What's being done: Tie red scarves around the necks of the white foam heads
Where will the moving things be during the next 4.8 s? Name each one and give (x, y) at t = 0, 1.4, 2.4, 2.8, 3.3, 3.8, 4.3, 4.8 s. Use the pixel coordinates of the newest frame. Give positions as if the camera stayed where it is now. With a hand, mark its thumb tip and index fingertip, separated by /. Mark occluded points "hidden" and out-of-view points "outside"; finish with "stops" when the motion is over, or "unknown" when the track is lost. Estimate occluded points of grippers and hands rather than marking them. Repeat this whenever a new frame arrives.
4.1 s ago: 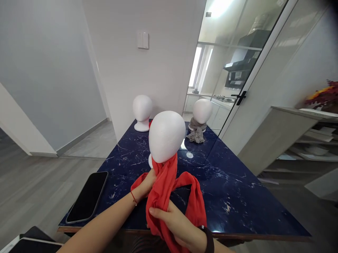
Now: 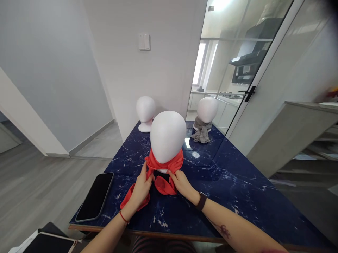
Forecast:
coral red scarf: (164, 171) (166, 179) (168, 178) (170, 176) stops
left hand: (153, 175)/(154, 165) (165, 181)/(168, 187) (165, 178)/(172, 177) (166, 178)/(171, 180) (165, 177)/(170, 176) (164, 176)/(170, 172) (167, 180)/(173, 173) (168, 181)/(173, 168)
right hand: (168, 170)/(168, 180) (167, 174)/(163, 181) (163, 199)/(164, 199) (170, 183)/(170, 184) (171, 175)/(170, 174) (172, 176)/(172, 172) (174, 171)/(174, 168) (178, 171)/(177, 167)

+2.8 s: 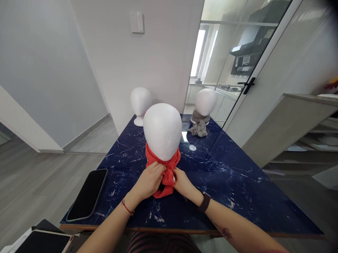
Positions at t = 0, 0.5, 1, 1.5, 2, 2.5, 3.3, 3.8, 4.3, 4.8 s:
coral red scarf: (166, 171) (166, 168) (166, 167) (166, 168) (167, 168) (166, 168) (164, 170) (160, 166) (160, 167) (161, 177)
left hand: (161, 174)/(167, 175) (160, 172)/(166, 171) (160, 172)/(166, 167) (163, 175)/(169, 168) (164, 176)/(169, 163) (160, 174)/(166, 168) (156, 179)/(158, 173) (144, 184)/(150, 171) (161, 170)/(149, 145) (161, 165)/(151, 147)
right hand: (166, 178)/(166, 179) (167, 170)/(166, 169) (168, 171)/(168, 167) (170, 166)/(170, 163) (174, 166)/(174, 162) (175, 163)/(179, 159) (179, 163)/(176, 160) (192, 147)/(190, 149) (187, 158)/(182, 155) (159, 199)/(150, 190)

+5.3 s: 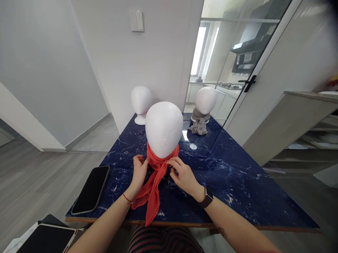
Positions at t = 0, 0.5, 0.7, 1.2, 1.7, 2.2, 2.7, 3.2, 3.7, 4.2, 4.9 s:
white foam head: (164, 130) (164, 130) (164, 130) (164, 130) (164, 132) (162, 130) (225, 125) (221, 112) (223, 113) stops
coral red scarf: (158, 173) (164, 178) (164, 178) (164, 178) (163, 177) (166, 179) (221, 162) (220, 143) (216, 142) stops
left hand: (149, 158)/(146, 157) (169, 171)/(168, 174) (168, 172)/(166, 175) (147, 158)/(147, 161) (150, 149)/(153, 145) (150, 151)/(153, 145) (160, 155)/(162, 148) (161, 155)/(162, 149) (161, 155)/(162, 149) (160, 154)/(161, 150) (160, 157)/(163, 157)
right hand: (173, 168)/(166, 164) (170, 166)/(168, 162) (172, 165)/(170, 159) (180, 157)/(178, 153) (179, 152)/(175, 151) (179, 148)/(177, 147) (227, 145)/(226, 142) (227, 132)/(223, 131) (225, 135)/(223, 135) (245, 138)/(239, 139) (198, 152)/(194, 150)

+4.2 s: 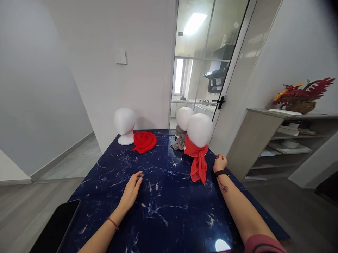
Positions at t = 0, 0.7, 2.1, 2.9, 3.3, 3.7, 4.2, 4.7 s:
white foam head: (125, 124) (125, 124) (126, 122) (120, 130) (127, 140) (136, 155) (129, 159) (129, 157)
bright red scarf: (144, 141) (144, 141) (144, 140) (145, 139) (158, 154) (170, 169) (168, 168) (166, 180)
left hand: (140, 178)/(143, 173) (140, 181)/(144, 181) (132, 136)/(123, 135) (132, 145)/(124, 144) unknown
right hand: (221, 152)/(217, 154) (179, 171)/(176, 168) (143, 151)/(143, 150) (144, 151)/(144, 149) (158, 163)/(160, 161) (175, 183)/(179, 185) (182, 173)/(181, 177) unknown

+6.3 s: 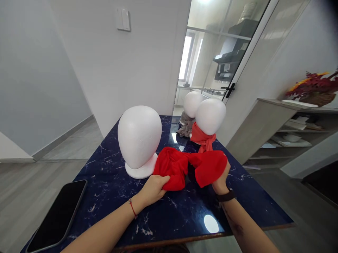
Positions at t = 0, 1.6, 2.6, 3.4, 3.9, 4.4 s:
bright red scarf: (185, 166) (146, 196) (167, 188) (178, 51) (162, 110) (172, 138)
right hand: (211, 157)/(209, 153) (171, 194)/(161, 182) (174, 164)/(155, 150) (275, 25)/(263, 42) (235, 60)/(232, 66) (174, 100)/(170, 103)

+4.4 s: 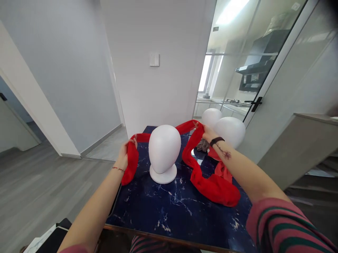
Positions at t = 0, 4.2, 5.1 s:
bright red scarf: (190, 151) (180, 177) (174, 186)
left hand: (132, 141)/(134, 135) (163, 183)/(159, 179) (167, 189)/(167, 183)
right hand: (192, 122)/(189, 123) (198, 136)/(198, 135) (179, 197)/(173, 197)

